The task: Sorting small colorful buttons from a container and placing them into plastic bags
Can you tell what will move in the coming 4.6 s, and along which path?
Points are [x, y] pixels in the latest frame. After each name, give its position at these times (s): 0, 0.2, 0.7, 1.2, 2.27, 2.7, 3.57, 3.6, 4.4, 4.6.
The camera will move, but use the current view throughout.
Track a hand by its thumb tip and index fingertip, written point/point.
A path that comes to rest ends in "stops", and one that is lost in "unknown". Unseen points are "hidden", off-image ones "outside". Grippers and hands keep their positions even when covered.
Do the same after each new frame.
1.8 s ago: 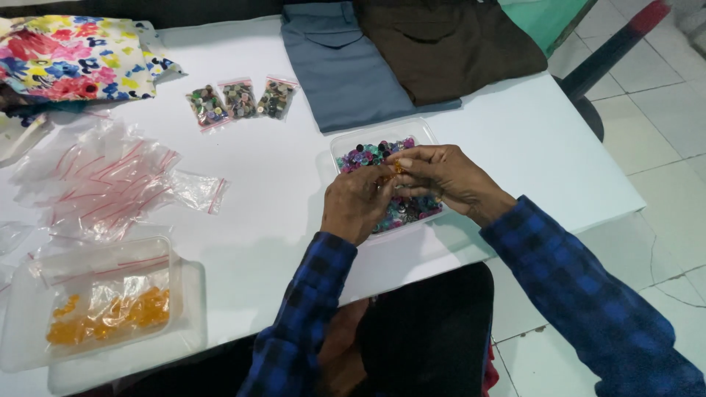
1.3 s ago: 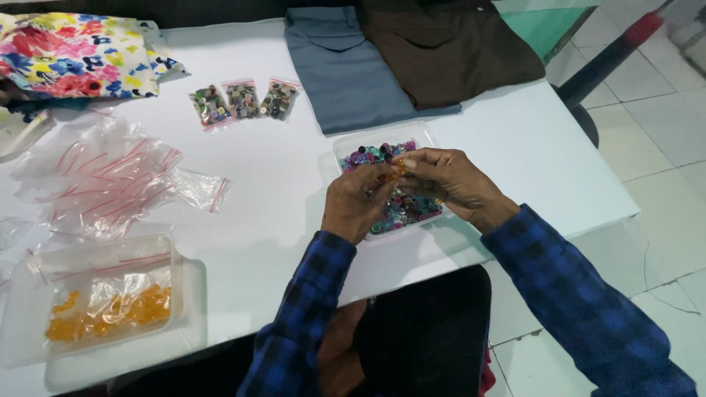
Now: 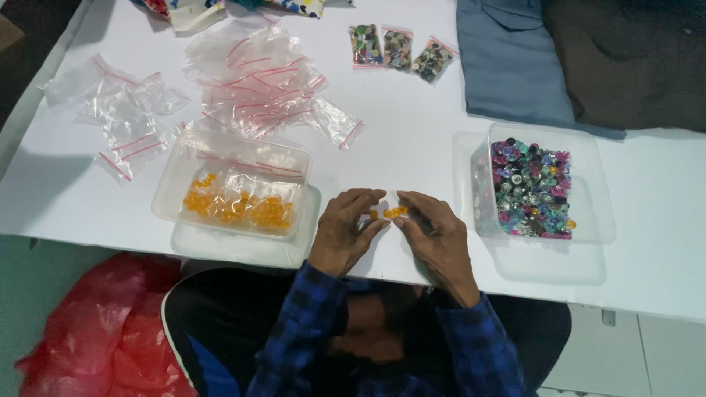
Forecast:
left hand: [388, 221]/[385, 200] [386, 221]/[387, 196] [387, 217]/[378, 185] [383, 215]/[388, 211] [517, 208]/[523, 204] [532, 190]/[537, 186] [541, 187]/[551, 181] [541, 187]/[552, 180] [533, 192]/[535, 186] [534, 193]/[539, 188]
right hand: [395, 219]/[400, 195] [397, 219]/[396, 200] [392, 216]/[396, 195] [398, 215]/[393, 202] [588, 194]/[582, 183] [555, 209]/[552, 203] [582, 177]/[581, 165] [590, 173]/[588, 163] [587, 205]/[580, 199] [566, 219]/[566, 215]

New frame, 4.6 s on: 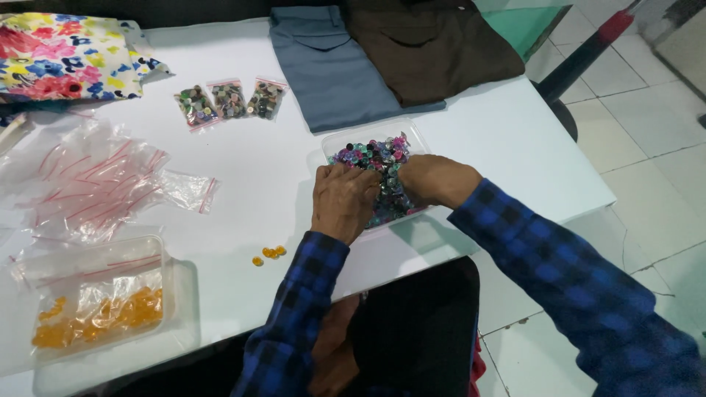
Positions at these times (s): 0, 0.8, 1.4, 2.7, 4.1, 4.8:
small bunch of orange buttons: [270, 254] [270, 254] [270, 254] [270, 254] [267, 263] [258, 271]
few orange buttons: hidden hidden [382, 173] [265, 275] [267, 270] hidden
left hand: [376, 188]/[378, 183] [374, 187]/[376, 184] [378, 182]/[376, 181] [264, 282]/[261, 280] [263, 282]/[261, 258] [249, 288]/[244, 260]
right hand: [418, 196]/[418, 192] [414, 188]/[413, 183] [385, 174]/[376, 179] [277, 274]/[265, 267] [268, 279]/[259, 253] [272, 280]/[263, 251]

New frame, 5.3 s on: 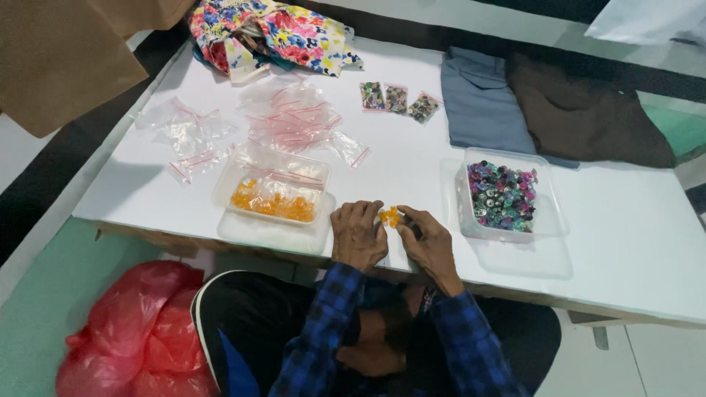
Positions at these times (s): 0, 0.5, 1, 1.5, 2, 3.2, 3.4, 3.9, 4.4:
left hand: [381, 228]/[383, 205] [383, 227]/[385, 206] [385, 224]/[386, 205] [386, 221]/[385, 200] [386, 219]/[388, 202] [389, 216]/[385, 207] [395, 218]/[387, 206] [493, 210]/[499, 206] [488, 209]/[501, 200]
right hand: [399, 226]/[400, 206] [390, 226]/[395, 200] [392, 226]/[396, 195] [395, 226]/[399, 201] [394, 218]/[395, 203] [400, 219]/[405, 196] [405, 216]/[410, 196] [541, 199]/[529, 193] [523, 218]/[515, 228]

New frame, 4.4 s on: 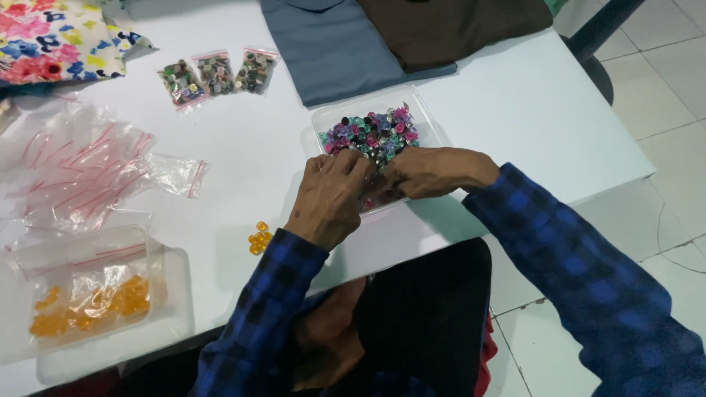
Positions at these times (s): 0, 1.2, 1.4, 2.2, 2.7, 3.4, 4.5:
left hand: [358, 191]/[367, 176] [346, 172]/[365, 164] [347, 171]/[363, 166] [370, 170]/[379, 157] [373, 170]/[378, 165] [371, 173]/[377, 165] [369, 171]/[372, 170]
right hand: [394, 194]/[392, 207] [388, 202]/[392, 202] [383, 207]/[385, 202] [382, 159]/[373, 161] [414, 178]/[409, 187] [407, 172]/[402, 177] [422, 184]/[417, 176]

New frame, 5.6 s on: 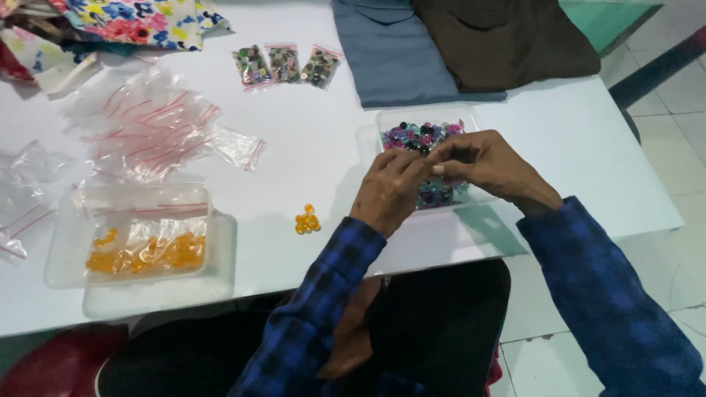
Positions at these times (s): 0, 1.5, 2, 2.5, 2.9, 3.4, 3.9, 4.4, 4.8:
small clear zip bag with red seal: [238, 148] [238, 148] [238, 148] [233, 156] [244, 164] [257, 191] [291, 210] [303, 220] [316, 229]
left hand: [424, 172]/[429, 164] [299, 246]/[289, 229] [251, 224]/[254, 206] [247, 223]/[244, 200] [251, 221]/[242, 205] [255, 204]/[252, 201] [296, 239]/[265, 216] [306, 266]/[290, 260] [302, 263]/[301, 253]
right hand: [430, 171]/[426, 161] [302, 247]/[295, 217] [300, 229]/[298, 204] [243, 178]/[246, 163] [261, 157]/[260, 156] [271, 213]/[277, 194] [315, 229]/[321, 230] [320, 237]/[335, 214] [318, 245]/[325, 214]

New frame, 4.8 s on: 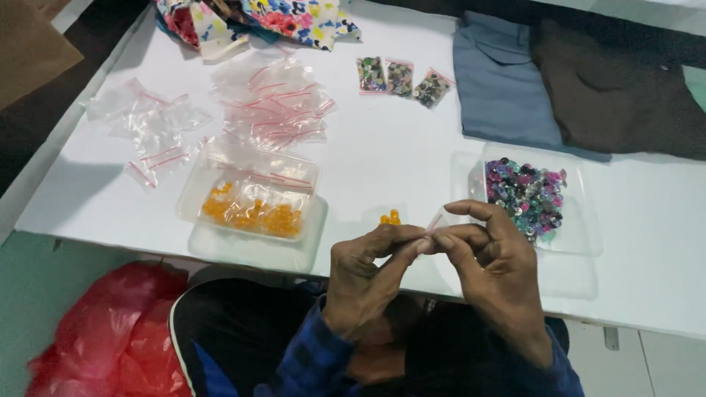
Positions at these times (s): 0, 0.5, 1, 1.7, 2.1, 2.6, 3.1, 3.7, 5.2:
small clear zip bag with red seal: [430, 222] [423, 223] [439, 268] [372, 245] [355, 234] [365, 224] [368, 229] [360, 218] [365, 234]
orange button: hidden hidden hidden hidden [392, 219] [412, 205] [378, 209] hidden hidden
left hand: [424, 246]/[427, 236] [403, 233]/[401, 236] [420, 308]/[425, 272] [363, 244]/[356, 225] [353, 230]/[348, 213] [360, 220]/[363, 200] [369, 219]/[369, 206] [350, 215]/[350, 203] [364, 218]/[357, 200]
right hand: [439, 235]/[449, 209] [440, 263]/[420, 238] [483, 297]/[456, 277] [404, 240]/[397, 205] [399, 222]/[388, 212] [413, 207]/[407, 203] [389, 212]/[377, 202] [396, 230]/[389, 219] [381, 208]/[370, 201]

